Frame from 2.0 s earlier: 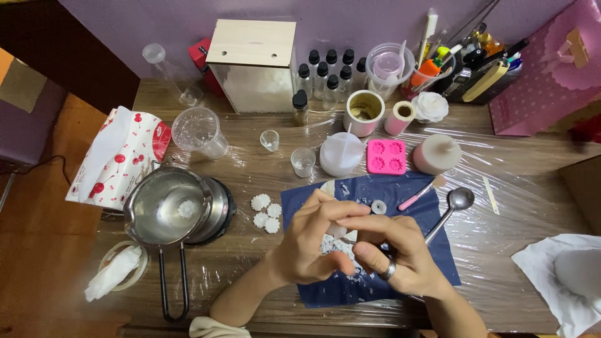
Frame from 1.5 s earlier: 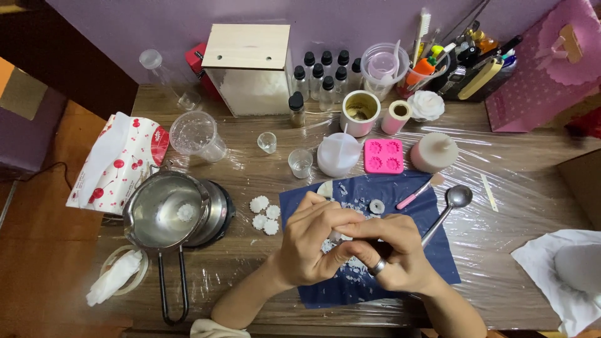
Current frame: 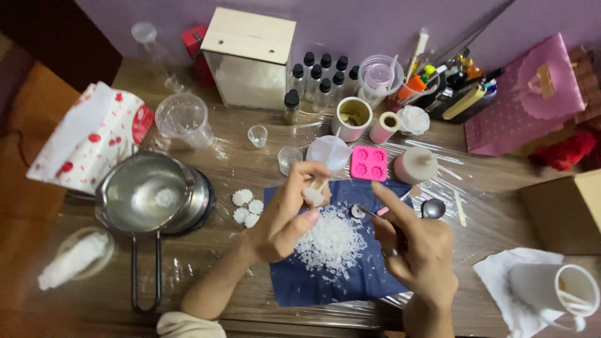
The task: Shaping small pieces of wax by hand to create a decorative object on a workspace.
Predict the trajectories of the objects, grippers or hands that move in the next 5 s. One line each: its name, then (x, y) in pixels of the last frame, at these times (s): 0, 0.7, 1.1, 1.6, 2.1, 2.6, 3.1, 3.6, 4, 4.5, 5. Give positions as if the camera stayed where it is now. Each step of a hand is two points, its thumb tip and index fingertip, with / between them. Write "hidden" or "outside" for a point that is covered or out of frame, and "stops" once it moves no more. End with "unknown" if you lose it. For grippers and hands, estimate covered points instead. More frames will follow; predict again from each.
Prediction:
small white wax chunk: (313, 196) (336, 221) (336, 230) (340, 228) (337, 234) (336, 237) (334, 241) (330, 216) (333, 223) (332, 225) hidden
thin metal carving tool: (383, 221) (379, 239) (376, 245) (386, 253) (381, 254) (384, 255) (383, 253) (378, 246) (378, 252) (376, 255) (416, 221)
left hand: (317, 212)/(329, 176) (326, 213)/(359, 213) (341, 251)/(358, 218) (342, 244)/(343, 210) (345, 259)/(355, 220) (362, 264)/(346, 227) (357, 248)/(342, 231) (358, 258)/(334, 203) (357, 245)/(334, 209) (358, 249)/(332, 210) (335, 189)/(310, 188)
right hand: (381, 218)/(380, 191) (364, 231)/(346, 211) (358, 239)/(344, 224) (359, 243)/(342, 219) (355, 249)/(336, 231) (360, 253)/(333, 230) (351, 246)/(335, 232) (361, 236)/(342, 210) (358, 237)/(338, 218) (358, 238)/(337, 221) (358, 187)/(337, 172)

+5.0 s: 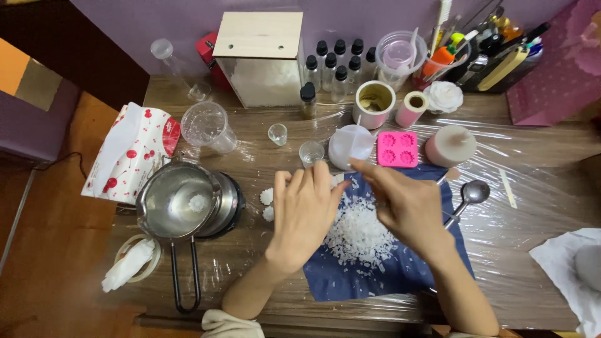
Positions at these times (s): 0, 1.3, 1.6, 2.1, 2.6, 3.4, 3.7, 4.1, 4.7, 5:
small white wax chunk: hidden hidden hidden (353, 206) (351, 219) (349, 228) (352, 227) (347, 218) (352, 228) (352, 232)
thin metal carving tool: (441, 212) (390, 207) (393, 210) (374, 222) (378, 229) (383, 232) (385, 231) (386, 229) (412, 236) (409, 237)
left hand: (350, 183)/(323, 183) (369, 194)/(356, 182) (369, 196)/(362, 174) (364, 235)/(371, 200) (377, 236)/(359, 220) (375, 230)/(352, 228) (371, 224)/(354, 229) (382, 243)/(355, 224) (377, 239)/(354, 233) (378, 241)/(358, 236)
right hand: (375, 178)/(352, 165) (442, 246)/(386, 201) (404, 223)/(398, 208) (386, 220)/(368, 214) (383, 234)/(372, 218) (394, 231)/(372, 214) (392, 232)/(372, 211) (394, 228)/(371, 216) (392, 235)/(370, 226) (393, 233)/(372, 226)

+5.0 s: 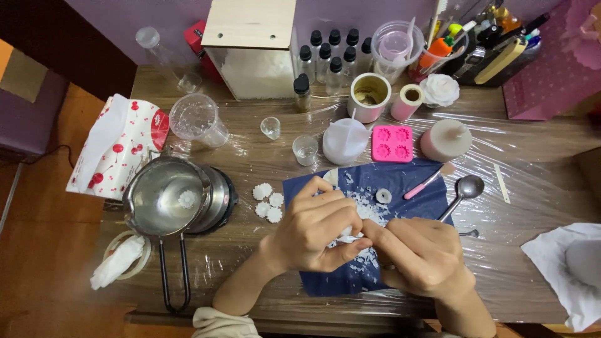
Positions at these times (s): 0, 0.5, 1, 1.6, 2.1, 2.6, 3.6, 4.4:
small white wax chunk: (346, 232) (344, 234) (341, 223) (349, 220) (361, 214) (352, 204) (354, 214) (352, 221)
thin metal carving tool: (404, 236) (404, 233) (405, 223) (397, 245) (395, 230) (408, 236) (399, 233) (395, 243)
left hand: (372, 242)/(351, 235) (370, 235)/(350, 234) (368, 226)/(344, 226) (374, 214)/(351, 217) (365, 220)/(376, 202) (357, 214)/(370, 196) (364, 240)/(361, 190) (360, 237)/(357, 198)
right hand: (387, 231)/(366, 225) (386, 227)/(364, 218) (389, 220)/(369, 201) (384, 250)/(374, 221) (374, 221)/(382, 222) (390, 221)/(399, 240) (373, 228)/(367, 202) (369, 238)/(362, 215)

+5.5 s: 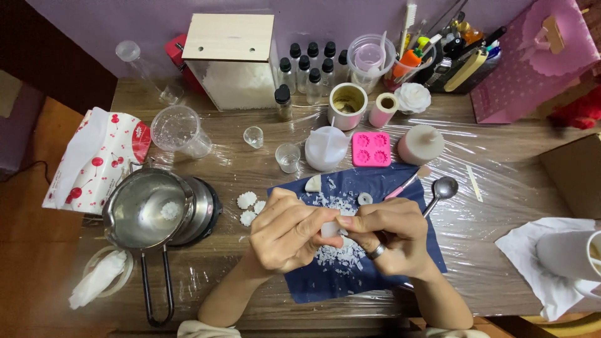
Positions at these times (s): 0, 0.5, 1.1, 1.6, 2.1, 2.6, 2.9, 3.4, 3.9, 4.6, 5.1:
small white wax chunk: (330, 229) (331, 226) (322, 218) (331, 225) (337, 239) (330, 233) (330, 238) (332, 240) (335, 241) (328, 226) (329, 234)
left hand: (343, 243)/(335, 207) (337, 240)/(349, 217) (335, 235)/(333, 206) (335, 234)/(335, 203) (348, 249)/(341, 215) (327, 241)/(331, 210) (334, 245)/(334, 214) (339, 250)/(336, 217) (347, 246)/(341, 218) (322, 233)/(325, 206) (325, 238)/(329, 211)
right hand: (348, 228)/(340, 225) (358, 229)/(341, 224) (358, 232)/(350, 198) (350, 239)/(338, 217) (354, 241)/(343, 233) (351, 245)/(340, 225) (353, 246)/(342, 231) (350, 241)/(338, 230) (362, 238)/(339, 233) (347, 241)/(338, 210) (350, 242)/(338, 224)

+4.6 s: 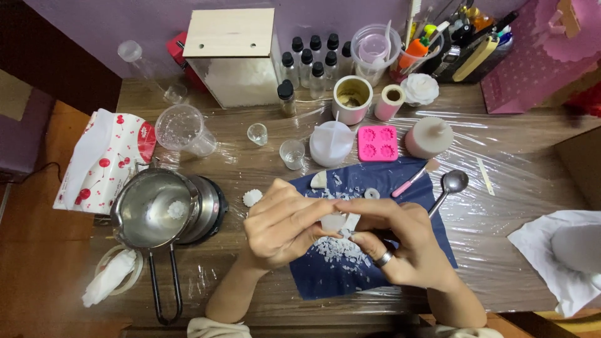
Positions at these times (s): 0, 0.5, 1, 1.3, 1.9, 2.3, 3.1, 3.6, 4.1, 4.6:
small white wax chunk: (333, 223) (334, 231) (337, 235) (342, 236) (335, 214) (336, 221) (336, 224) (339, 227) (343, 228) (320, 207)
thin metal carving tool: (380, 247) (384, 249) (386, 251) (394, 249) (381, 240) (382, 246) (382, 247) (384, 249) (387, 246) (384, 232)
left hand: (328, 230)/(330, 203) (331, 235)/(335, 208) (338, 238)/(340, 213) (351, 242)/(343, 216) (334, 220)/(332, 191) (336, 224)/(336, 198) (338, 226)/(336, 203) (339, 226)/(336, 205) (347, 229)/(342, 209) (329, 217)/(329, 192)
right hand: (353, 237)/(344, 206) (356, 239)/(344, 221) (368, 235)/(344, 224) (378, 235)/(348, 229) (354, 223)/(343, 201) (356, 228)/(343, 212) (377, 231)/(342, 213) (377, 234)/(343, 212) (377, 237)/(345, 214) (385, 223)/(351, 180)

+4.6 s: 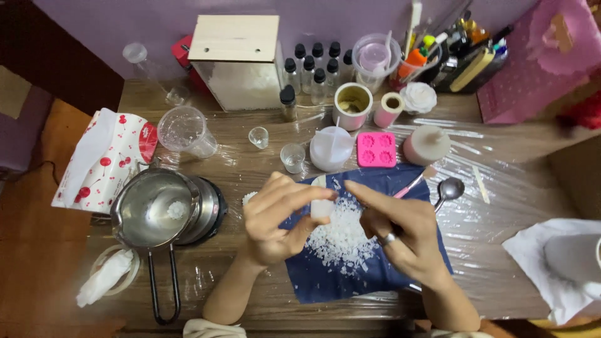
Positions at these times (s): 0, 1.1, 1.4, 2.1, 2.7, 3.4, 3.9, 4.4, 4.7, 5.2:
small white wax chunk: (321, 209) (339, 240) (340, 238) (341, 238) (338, 237) (335, 235) (340, 239) (329, 238) (328, 237) (339, 243)
thin metal carving tool: (383, 235) (378, 255) (379, 253) (383, 255) (384, 257) (375, 259) (377, 258) (378, 259) (379, 259) (387, 258)
left hand: (329, 219)/(330, 195) (333, 254)/(348, 239) (339, 253)/(345, 238) (338, 244)/(345, 231) (342, 254)/(348, 242) (333, 248)/(336, 233) (339, 251)/(341, 232) (340, 254)/(344, 236) (341, 253)/(348, 236) (352, 259)/(349, 238)
right hand: (384, 226)/(351, 183) (358, 247)/(339, 231) (359, 248)/(338, 230) (374, 239)/(335, 226) (376, 247)/(341, 228) (350, 236)/(331, 224) (356, 233)/(331, 229) (359, 235)/(334, 235) (358, 235)/(335, 235) (372, 233)/(335, 235)

